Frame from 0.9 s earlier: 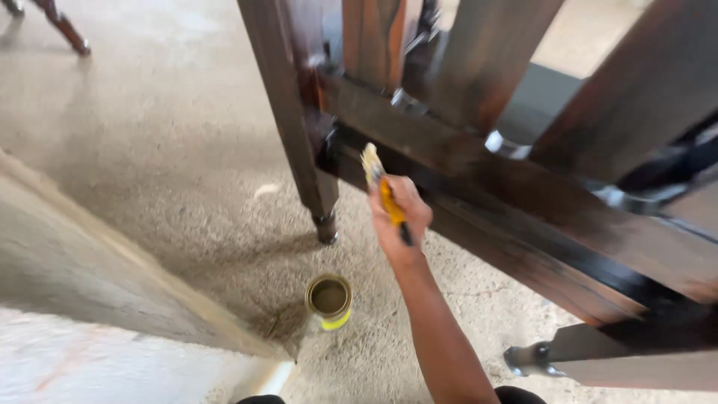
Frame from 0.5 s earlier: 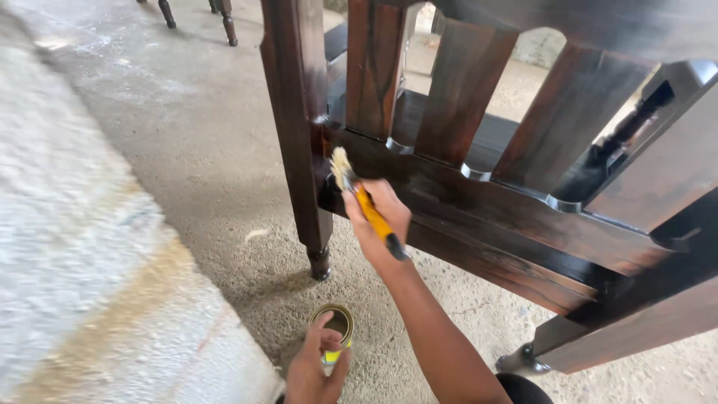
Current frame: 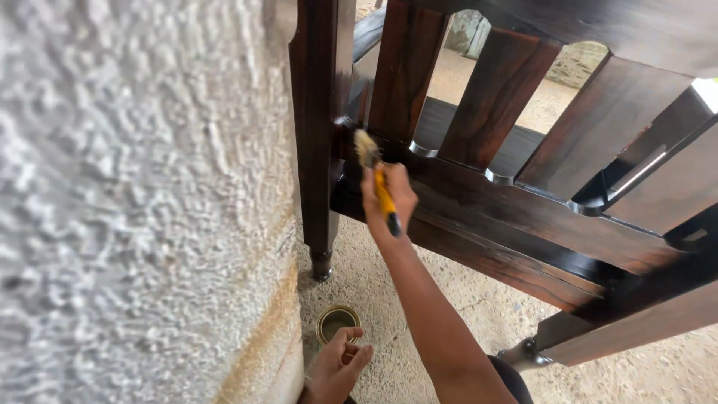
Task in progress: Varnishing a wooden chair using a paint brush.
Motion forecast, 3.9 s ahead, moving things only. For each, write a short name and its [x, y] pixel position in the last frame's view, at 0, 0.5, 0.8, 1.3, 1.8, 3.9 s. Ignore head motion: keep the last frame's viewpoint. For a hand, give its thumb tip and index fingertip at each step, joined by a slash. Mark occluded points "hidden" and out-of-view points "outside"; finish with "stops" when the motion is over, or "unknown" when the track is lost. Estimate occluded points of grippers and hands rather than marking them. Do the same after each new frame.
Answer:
paint brush with yellow and black handle: [378, 183] [384, 185] [399, 183] [382, 155] [530, 233] [556, 302]
left hand: [368, 346]/[360, 335] [365, 342]/[358, 329] [368, 347]/[362, 334] [364, 332]/[357, 324] [363, 326]/[356, 315] [365, 330]/[359, 315]
right hand: [370, 169]/[381, 174] [376, 165]/[387, 172] [392, 170]/[402, 174] [375, 151]/[389, 151] [524, 211]/[530, 218] [543, 298]/[551, 289]

